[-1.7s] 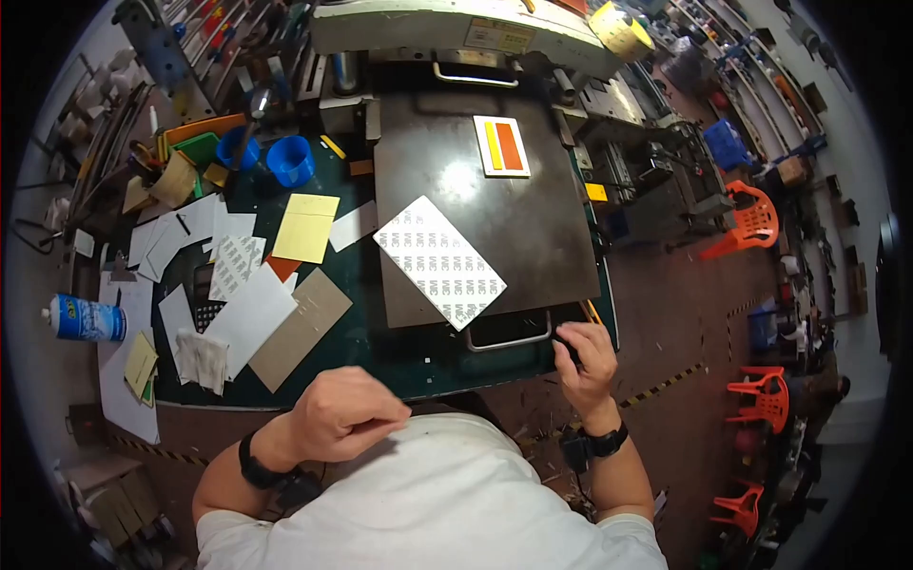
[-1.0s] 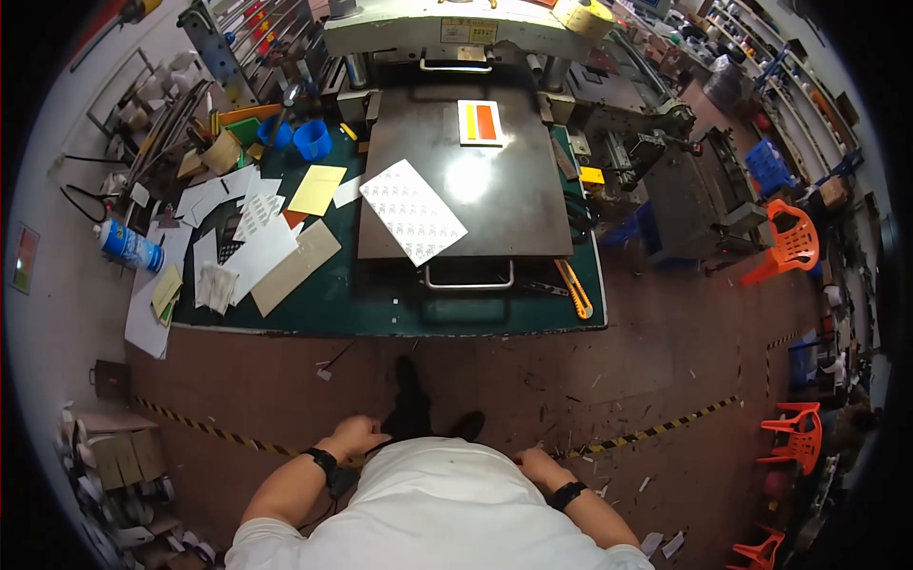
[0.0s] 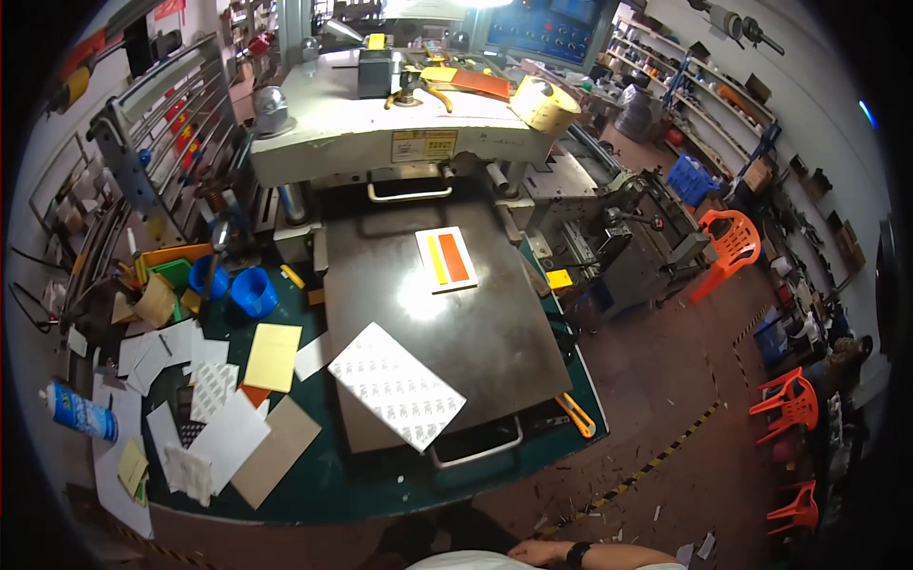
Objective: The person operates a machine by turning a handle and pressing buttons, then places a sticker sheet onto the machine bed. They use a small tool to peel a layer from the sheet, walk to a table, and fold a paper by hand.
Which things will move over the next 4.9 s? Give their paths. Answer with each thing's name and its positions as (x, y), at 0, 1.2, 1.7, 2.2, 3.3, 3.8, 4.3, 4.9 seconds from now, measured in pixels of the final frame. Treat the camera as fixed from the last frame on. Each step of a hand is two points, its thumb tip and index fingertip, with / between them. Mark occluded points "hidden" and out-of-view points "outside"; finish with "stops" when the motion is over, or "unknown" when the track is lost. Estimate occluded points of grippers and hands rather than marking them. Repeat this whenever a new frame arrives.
left hand: (399, 539)/(399, 533) (372, 340)/(364, 335) (377, 348)/(366, 347) (364, 345)/(367, 338) (371, 343)/(371, 355) stops
right hand: (506, 559)/(503, 564) (357, 321)/(348, 326) (448, 375)/(476, 362) (432, 371)/(457, 352) (429, 362)/(456, 355) stops

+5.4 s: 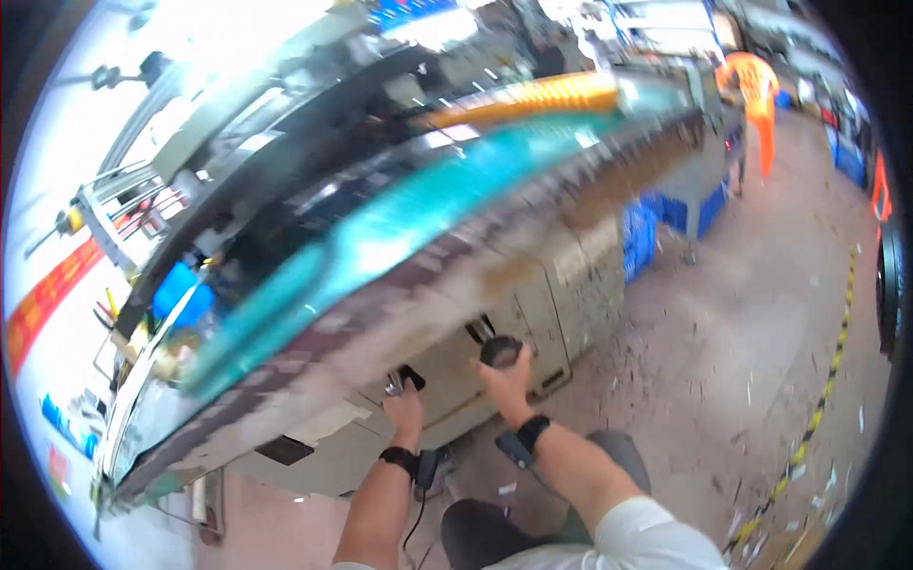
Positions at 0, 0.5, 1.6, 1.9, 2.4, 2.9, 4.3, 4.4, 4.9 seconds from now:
white 3M sticker sheet: hidden (260, 270) (355, 363) (360, 386) (370, 247) (372, 261) (324, 233) (322, 233) (310, 215)
left hand: (408, 378)/(408, 389) (422, 382)/(417, 387) outside (164, 524)/(182, 524) (213, 166)/(216, 140) (309, 191)/(297, 156) (283, 197)/(299, 159) stops
right hand: (470, 360)/(509, 340) (567, 369)/(572, 351) (192, 326)/(183, 259) (255, 346)/(225, 309) (312, 118)/(286, 113) (341, 152)/(323, 143) (330, 153)/(317, 138) stops

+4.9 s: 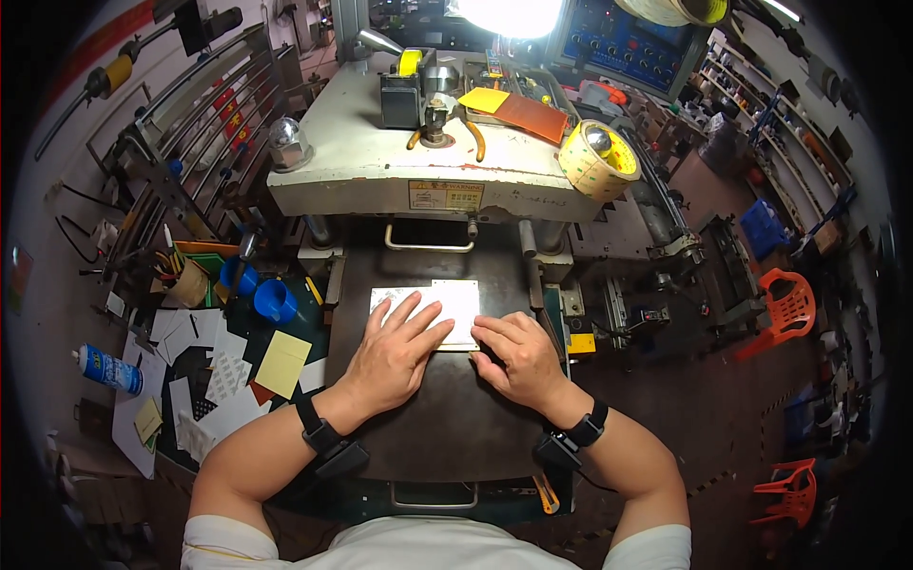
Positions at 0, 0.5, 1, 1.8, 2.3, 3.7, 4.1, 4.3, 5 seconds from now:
dark metal sliding plate with handles: (434, 373) (434, 373) (434, 373) (433, 375) (432, 352) (427, 255) stops
left hand: (428, 347)/(450, 322) (428, 345)/(450, 319) (433, 343)/(446, 319) (436, 478)/(440, 479) (422, 444)/(429, 445) (408, 258)/(411, 261) (408, 251)/(413, 253) (406, 248)/(412, 249) (410, 244)/(412, 241)
right hand: (478, 357)/(476, 331) (478, 355)/(477, 330) (484, 350)/(485, 323) (433, 498)/(444, 492) (420, 455)/(430, 455) (410, 281)/(417, 285) (411, 270)/(420, 277) (410, 269)/(419, 276) (429, 294)/(431, 286)

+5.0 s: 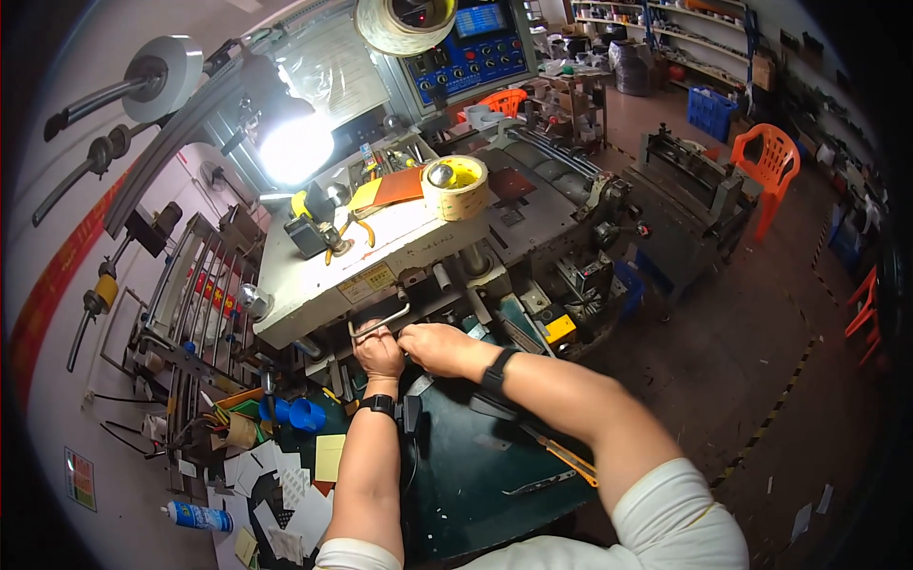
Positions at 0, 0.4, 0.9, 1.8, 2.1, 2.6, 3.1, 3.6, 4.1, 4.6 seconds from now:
dark metal sliding plate with handles: (392, 326) (390, 319) (390, 339) (390, 339) (388, 319) (392, 312) (410, 332) (425, 379) (434, 412) (436, 418)
left hand: (383, 326)/(385, 324) (373, 320)/(374, 321) (355, 512)/(351, 509) (352, 527)/(319, 514) (353, 515)/(318, 507) (357, 512)/(325, 503) (353, 510)/(329, 503) (360, 522)/(335, 513) (368, 516)/(333, 495) (435, 396)/(400, 363)
right hand: (412, 356)/(411, 350) (593, 360)/(595, 356) (552, 395)/(544, 389) (493, 342)/(485, 318) (412, 341)/(418, 322) (423, 320)/(433, 311) (447, 383)/(460, 369) (461, 453)/(478, 442) (467, 505)/(480, 493) (550, 496)/(545, 483)

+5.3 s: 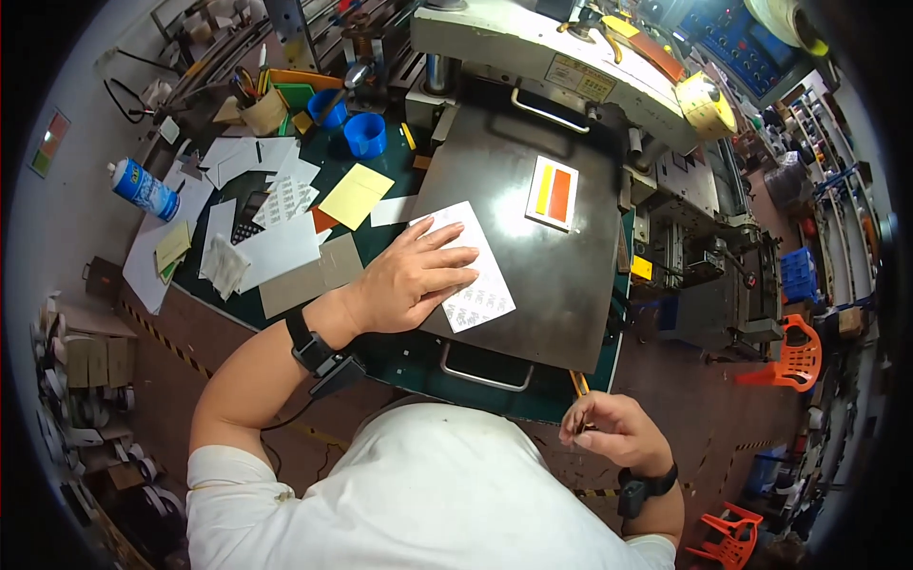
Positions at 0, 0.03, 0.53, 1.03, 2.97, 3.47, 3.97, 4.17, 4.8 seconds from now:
black tweezers: (581, 422) (577, 419) (541, 351) (533, 315) (519, 314) stops
left hand: (450, 288)/(475, 274) (450, 288)/(475, 276) (442, 287)/(455, 278) (482, 343)/(493, 312) (486, 351)/(498, 316) stops
right hand: (573, 443)/(568, 426) (569, 439)/(563, 421) (536, 372)/(532, 355) (536, 325)/(540, 312) (528, 322)/(530, 311) stops

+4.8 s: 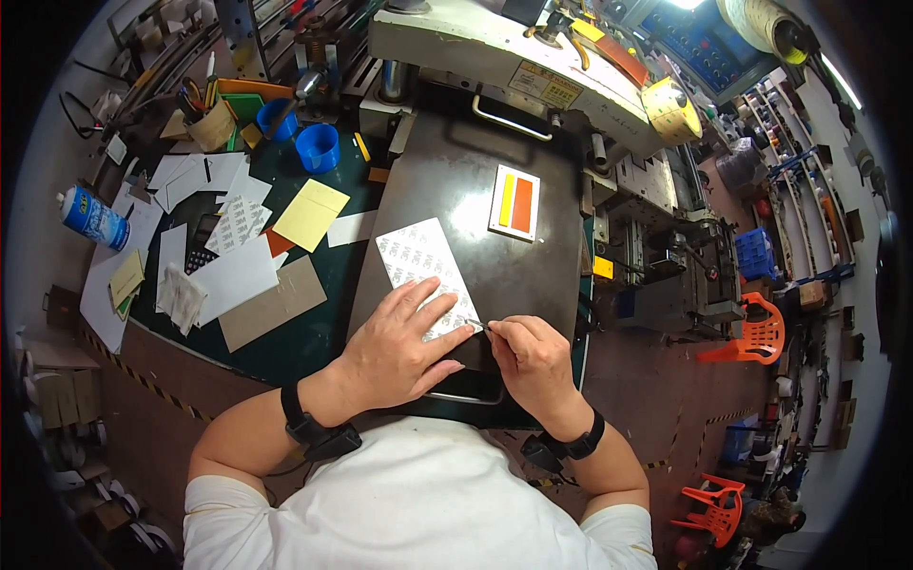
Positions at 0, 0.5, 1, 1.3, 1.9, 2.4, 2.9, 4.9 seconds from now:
black tweezers: (485, 328) (468, 350) (482, 338) (480, 335) stops
left hand: (456, 365)/(468, 329) (441, 348)/(444, 337) (445, 349)/(451, 338) stops
right hand: (493, 335)/(495, 327) (470, 359)/(474, 350) (488, 344)/(493, 335) stops

